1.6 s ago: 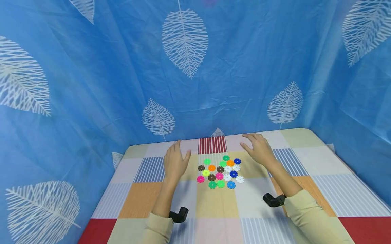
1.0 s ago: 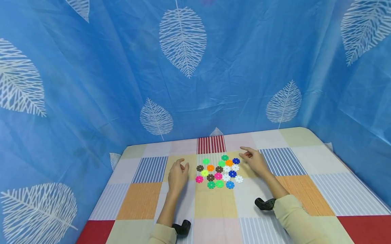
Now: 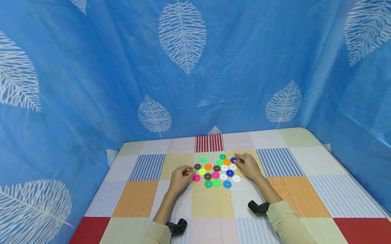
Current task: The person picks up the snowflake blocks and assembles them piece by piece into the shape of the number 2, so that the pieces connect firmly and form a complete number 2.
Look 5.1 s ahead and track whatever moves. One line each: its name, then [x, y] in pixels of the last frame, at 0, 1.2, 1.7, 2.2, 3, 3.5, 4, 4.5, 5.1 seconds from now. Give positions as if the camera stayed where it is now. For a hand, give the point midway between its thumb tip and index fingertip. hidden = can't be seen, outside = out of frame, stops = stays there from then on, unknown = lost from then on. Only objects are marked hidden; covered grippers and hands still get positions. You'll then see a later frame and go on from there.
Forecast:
pink snowflake block: [197, 178] [194, 171] [206, 168] [210, 171] [211, 175] stops
dark blue snowflake block: [233, 160] [237, 159] [227, 163] [217, 170] [216, 175] stops
left hand: [195, 171] [197, 173] [207, 167] [211, 170] [213, 174] stops
right hand: [236, 158] [240, 158] [230, 163] [221, 172] [220, 177] [219, 175] [229, 167] [230, 174] [231, 174]

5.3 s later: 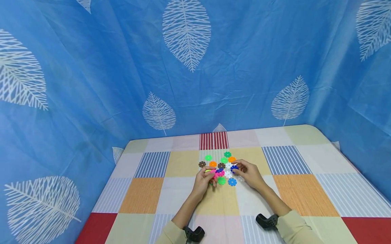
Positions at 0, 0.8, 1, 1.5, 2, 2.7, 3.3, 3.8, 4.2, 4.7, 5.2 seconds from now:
pink snowflake block: [213, 174] [215, 173] [215, 173] [216, 173] [216, 175] [218, 183] [211, 184] stops
dark blue snowflake block: [219, 171] [221, 174] [221, 175] [221, 174] [220, 172] [220, 177] [213, 178] stops
dark blue snowflake block: [235, 168] [227, 173] [226, 173] [226, 172] [224, 168] [222, 172] [215, 172] [216, 173] [217, 174] stops
right hand: [234, 168] [229, 170] [229, 171] [228, 169] [229, 168] [228, 170] [230, 174] [228, 171] [227, 173] [227, 176] [226, 177]

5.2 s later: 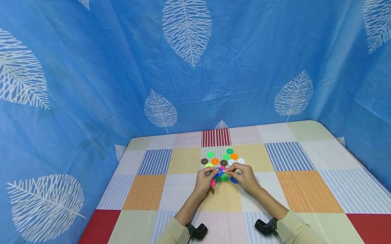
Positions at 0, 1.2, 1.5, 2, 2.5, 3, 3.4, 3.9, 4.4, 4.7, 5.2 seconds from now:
pink snowflake block: [213, 184] [203, 178] [199, 175] [195, 175] [196, 175] [204, 176] [213, 177] [212, 183] stops
dark blue snowflake block: [216, 178] [202, 171] [197, 169] [193, 168] [194, 169] [202, 169] [211, 171] [212, 177] stops
dark blue snowflake block: [219, 174] [204, 167] [197, 164] [193, 164] [193, 164] [203, 164] [211, 167] [214, 172] [214, 173] stops
white snowflake block: [223, 171] [205, 161] [199, 158] [195, 158] [195, 158] [205, 159] [211, 163] [217, 165] [217, 166] [219, 168] [220, 170]
brown snowflake block: [204, 161] [204, 161] [204, 161] [205, 160] [213, 156] [234, 155] [238, 156] [238, 156] [238, 155] [233, 160] [227, 166]
light green snowflake block: [211, 155] [211, 155] [211, 155] [211, 155] [218, 153] [239, 151] [241, 151] stops
green snowflake block: [230, 151] [230, 151] [230, 151] [230, 151] [231, 149] [239, 145] stops
brown snowflake block: hidden [215, 171] [215, 171] [223, 169] [231, 167] [239, 165] [243, 166] stops
yellow snowflake block: [209, 165] [209, 165] [209, 165] [212, 164] [216, 163] [233, 161] stops
orange snowflake block: [215, 161] [215, 161] hidden hidden hidden [240, 157] [244, 160] stops
orange snowflake block: [235, 157] [235, 157] [235, 157] [235, 157] [237, 156] [259, 156] [264, 157] stops
light green snowflake block: [227, 157] [227, 157] [227, 157] [227, 157] [230, 155] [250, 155] hidden hidden hidden [253, 156] [253, 156]
white snowflake block: hidden hidden [244, 175] [244, 175] [247, 175] [266, 172] [269, 172] stops
white snowflake block: [231, 162] [231, 162] [231, 162] [231, 162] [239, 162] [261, 162] [266, 163] stops
white snowflake block: [241, 161] [241, 161] [241, 161] [241, 161] [247, 161] [268, 161] [272, 161] stops
left hand: [221, 170] [202, 164] [195, 163] [191, 163] [192, 163] [202, 162] [211, 164] [216, 166] [219, 166] [219, 168] [221, 170]
right hand: [228, 174] [219, 174] [212, 168] [203, 167] [211, 162] [232, 160] [239, 157] [240, 157] [239, 155] [235, 159] [230, 164]

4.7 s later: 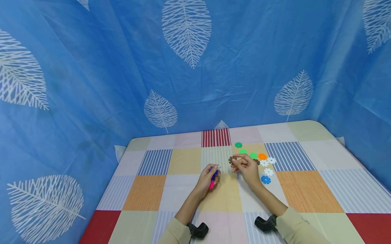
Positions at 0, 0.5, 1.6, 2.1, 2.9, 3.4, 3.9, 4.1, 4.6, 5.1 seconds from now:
brown snowflake block: [233, 161] [227, 166] [223, 169] [222, 170] [219, 168] stops
light green snowflake block: [243, 152] [243, 152] [243, 152] [243, 152] [243, 152] [244, 152] [243, 153] [243, 152] [233, 160] [226, 168]
right hand: [235, 159] [230, 165] [226, 168] [225, 167] [247, 150] [246, 152] [246, 152] [245, 151] [235, 161] [230, 169]

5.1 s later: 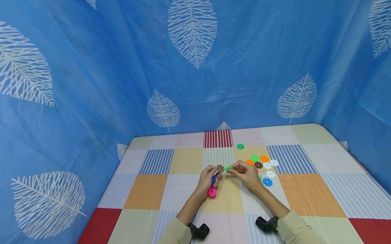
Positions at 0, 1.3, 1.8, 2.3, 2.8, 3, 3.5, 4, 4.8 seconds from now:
green snowflake block: [240, 146] [240, 146] [240, 146] [240, 146] [240, 146] [241, 146] [240, 149] [236, 159] [231, 168]
right hand: [232, 170] [230, 172] [228, 167] [240, 143] [241, 145] [241, 146] [242, 148] [239, 158] [235, 169]

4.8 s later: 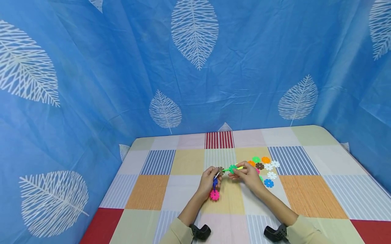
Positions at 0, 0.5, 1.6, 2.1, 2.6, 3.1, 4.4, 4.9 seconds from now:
pink snowflake block: [215, 195] [215, 197] [221, 197] [224, 200] [226, 204] [223, 202] [220, 204] [221, 204]
dark blue snowflake block: [214, 188] [215, 190] [219, 192] [221, 195] [222, 199] [220, 197] [216, 199] [217, 199]
dark blue snowflake block: [216, 182] [216, 183] [217, 185] [217, 188] [218, 193] [215, 192] stops
white snowflake block: [217, 176] [218, 177] [217, 178] [217, 180] [217, 185] [214, 184] hidden hidden
brown snowflake block: [221, 171] [221, 173] [221, 173] [219, 175] [219, 179] [217, 178] hidden hidden
green snowflake block: [233, 169] [233, 171] [230, 167] [229, 168] [226, 170] [223, 168] stops
brown snowflake block: [260, 166] [260, 166] [260, 166] [260, 166] [260, 166] [259, 165] [231, 170] [230, 171]
right hand: [236, 169] [235, 173] [234, 167] [233, 167] [238, 167] [260, 164] [234, 172] [231, 174]

